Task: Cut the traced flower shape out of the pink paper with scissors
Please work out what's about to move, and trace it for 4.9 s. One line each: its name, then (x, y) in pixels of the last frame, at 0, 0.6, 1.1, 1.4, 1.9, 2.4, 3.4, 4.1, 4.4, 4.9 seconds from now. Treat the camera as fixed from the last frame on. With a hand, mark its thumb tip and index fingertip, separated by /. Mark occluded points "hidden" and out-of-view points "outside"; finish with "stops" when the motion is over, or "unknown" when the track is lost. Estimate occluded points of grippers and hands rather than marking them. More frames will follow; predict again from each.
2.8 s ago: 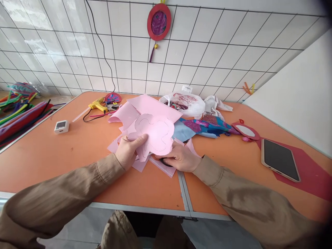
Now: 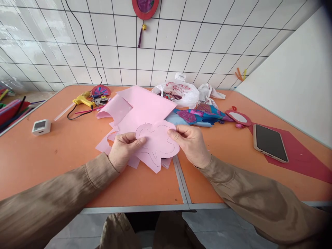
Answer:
right hand: (166, 130)/(178, 142) (166, 129)/(179, 142) (167, 131)/(174, 141) (165, 134)/(170, 142) (167, 133)/(168, 138) (168, 133)/(174, 139) (168, 135)/(175, 143) (168, 135)/(175, 144) (168, 135)/(176, 144) (169, 135)/(174, 143)

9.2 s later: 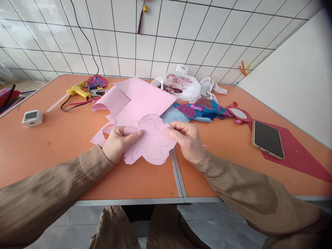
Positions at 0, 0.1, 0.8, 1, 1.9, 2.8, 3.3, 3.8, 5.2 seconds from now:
pink paper piece with traced flower: (151, 139) (151, 139) (149, 137) (147, 133) (148, 132) (152, 140) stops
left hand: (147, 131)/(143, 140) (147, 131)/(143, 140) (146, 129)/(143, 133) (144, 126)/(142, 130) (145, 129)/(141, 133) (151, 135)/(144, 142) (153, 135)/(144, 144) (151, 133)/(144, 141) (147, 129)/(141, 142)
right hand: (166, 128)/(171, 138) (166, 129)/(170, 138) (163, 131)/(167, 139) (161, 135)/(163, 138) (160, 134)/(167, 141) (164, 132)/(176, 142) (164, 132)/(173, 142) stops

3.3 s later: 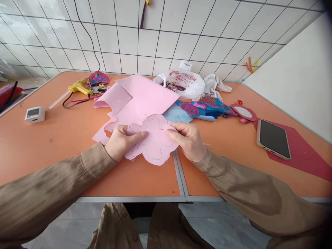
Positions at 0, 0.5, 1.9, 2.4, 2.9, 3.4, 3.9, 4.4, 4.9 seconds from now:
pink paper piece with traced flower: (154, 138) (153, 138) (153, 138) (152, 138) (152, 138) (152, 139) (155, 145) stops
left hand: (155, 133)/(146, 142) (153, 131)/(146, 139) (149, 127)/(143, 140) (150, 126)/(144, 138) (150, 126)/(144, 140) (151, 130)/(141, 139) (156, 136)/(148, 145) (153, 139)/(148, 148) (155, 133)/(148, 142)
right hand: (167, 130)/(176, 140) (166, 130)/(175, 140) (166, 130)/(175, 140) (166, 130)/(176, 139) (166, 131)/(177, 139) (165, 131)/(177, 140) (164, 131)/(166, 137) (162, 136)/(163, 140) (159, 143)/(171, 145)

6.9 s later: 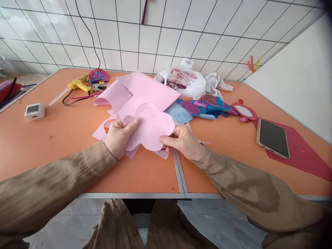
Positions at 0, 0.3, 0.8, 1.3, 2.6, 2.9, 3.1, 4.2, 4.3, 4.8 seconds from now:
pink paper piece with traced flower: (149, 127) (149, 127) (149, 127) (150, 130) (152, 134) (152, 134) (152, 134) (152, 135) (152, 135) (137, 121)
left hand: (145, 118)/(141, 125) (146, 118)/(141, 124) (146, 119)/(141, 125) (148, 120)/(141, 128) (151, 129)/(148, 133) (151, 128)/(148, 132) (152, 129)/(148, 132) (154, 130)/(147, 134) (154, 129)/(148, 133) (137, 115)/(132, 119)
right hand: (153, 142)/(159, 143) (154, 141)/(160, 145) (153, 142)/(159, 144) (157, 137)/(163, 142) (161, 133)/(171, 142) (161, 132)/(169, 140) (162, 131)/(171, 141) (161, 132)/(177, 142) (161, 132)/(176, 142) (159, 136)/(158, 138)

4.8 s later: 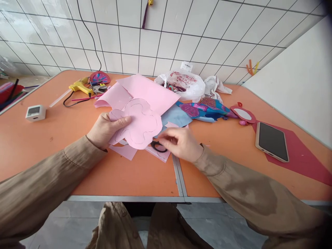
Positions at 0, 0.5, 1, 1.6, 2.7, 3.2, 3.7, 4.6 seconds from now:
pink paper piece with traced flower: (137, 124) (139, 128) (136, 127) (137, 132) (139, 137) stops
black-handled scissors: (157, 144) (157, 147) (167, 121) (176, 127) (169, 136) stops
left hand: (137, 118)/(132, 121) (138, 120)/(134, 122) (133, 118)/(130, 120) (138, 124)/(132, 127) (140, 129)/(136, 129) stops
right hand: (159, 139)/(158, 141) (157, 144)/(154, 140) (168, 125)/(166, 111) (181, 142)/(169, 135) (172, 155)/(166, 145) (170, 157)/(167, 146) stops

